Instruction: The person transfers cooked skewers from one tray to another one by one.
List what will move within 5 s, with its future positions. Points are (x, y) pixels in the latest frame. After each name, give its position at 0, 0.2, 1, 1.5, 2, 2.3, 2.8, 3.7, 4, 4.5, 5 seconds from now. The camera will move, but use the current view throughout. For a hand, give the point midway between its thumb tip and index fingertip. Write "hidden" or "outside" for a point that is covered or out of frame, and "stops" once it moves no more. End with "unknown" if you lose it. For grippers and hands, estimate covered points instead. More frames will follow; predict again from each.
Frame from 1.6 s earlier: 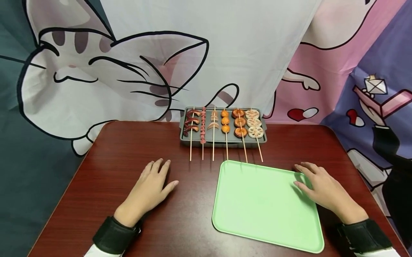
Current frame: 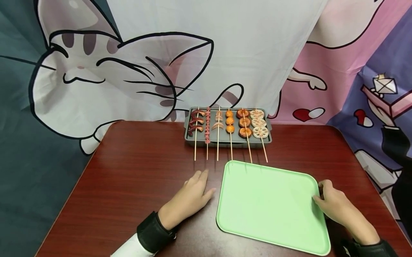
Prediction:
light green plastic tray: (272, 206) (272, 206) (271, 206) (265, 204) (254, 201) (249, 198) (243, 195) (234, 191) (231, 189) stops
left hand: (207, 179) (211, 179) (224, 182) (214, 181) (205, 175) (199, 174) (194, 172) (186, 172) stops
right hand: (312, 190) (313, 190) (310, 190) (303, 188) (291, 185) (286, 182) (278, 178) (269, 173) (266, 171) stops

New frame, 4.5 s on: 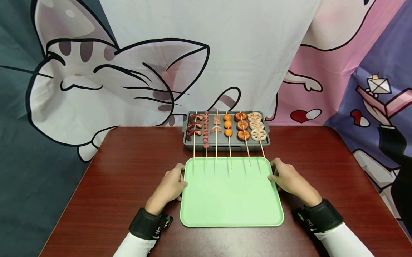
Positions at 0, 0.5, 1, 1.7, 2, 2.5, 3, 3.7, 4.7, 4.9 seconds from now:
lotus root slice skewer: (259, 135) (259, 135) (259, 135) (259, 135) (259, 135) (259, 135) (258, 134) (262, 137) (270, 151) (270, 154)
right hand: (264, 172) (264, 172) (264, 169) (263, 154) (261, 152) (258, 154) (256, 154) (260, 158) (269, 178) (270, 182)

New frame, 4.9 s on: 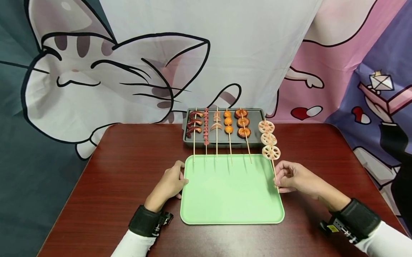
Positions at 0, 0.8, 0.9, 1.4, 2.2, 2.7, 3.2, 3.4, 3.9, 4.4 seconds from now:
lotus root slice skewer: (271, 152) (271, 165) (271, 167) (270, 175) (271, 188) (269, 192) stops
right hand: (271, 179) (272, 194) (272, 196) (270, 206) (274, 220) (274, 223) (274, 222) (275, 223) (277, 224) (276, 210)

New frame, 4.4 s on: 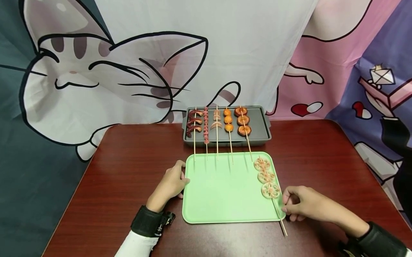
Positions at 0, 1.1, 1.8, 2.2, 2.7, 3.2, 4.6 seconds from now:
right hand: (278, 208) (261, 157) (252, 148) (247, 147) (243, 146) (241, 146) (243, 153)

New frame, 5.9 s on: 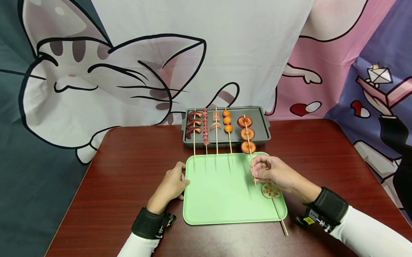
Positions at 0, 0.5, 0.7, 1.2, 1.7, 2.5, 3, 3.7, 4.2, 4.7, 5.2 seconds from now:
brown mushroom skewer: (248, 147) (251, 153) (253, 156) (254, 162) (255, 172) (254, 186) (254, 188) stops
right hand: (246, 172) (251, 179) (252, 181) (253, 189) (255, 201) (255, 214) (255, 216) (254, 217) (255, 217) (257, 209) (254, 183)

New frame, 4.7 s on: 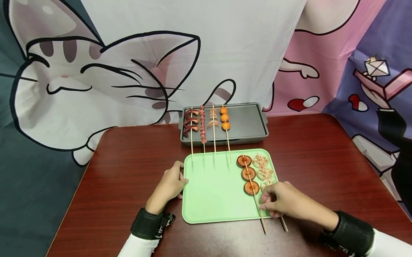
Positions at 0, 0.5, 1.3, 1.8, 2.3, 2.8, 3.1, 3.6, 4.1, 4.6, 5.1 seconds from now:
orange ball skewer: (226, 126) (226, 126) (226, 126) (226, 126) (226, 126) (225, 126) (225, 125) (227, 128) (231, 131) (234, 139) (235, 149)
right hand: (256, 207) (253, 181) (236, 155) (229, 150) (224, 148) (222, 148) (222, 148) (223, 151) (227, 158) (233, 170) (235, 182)

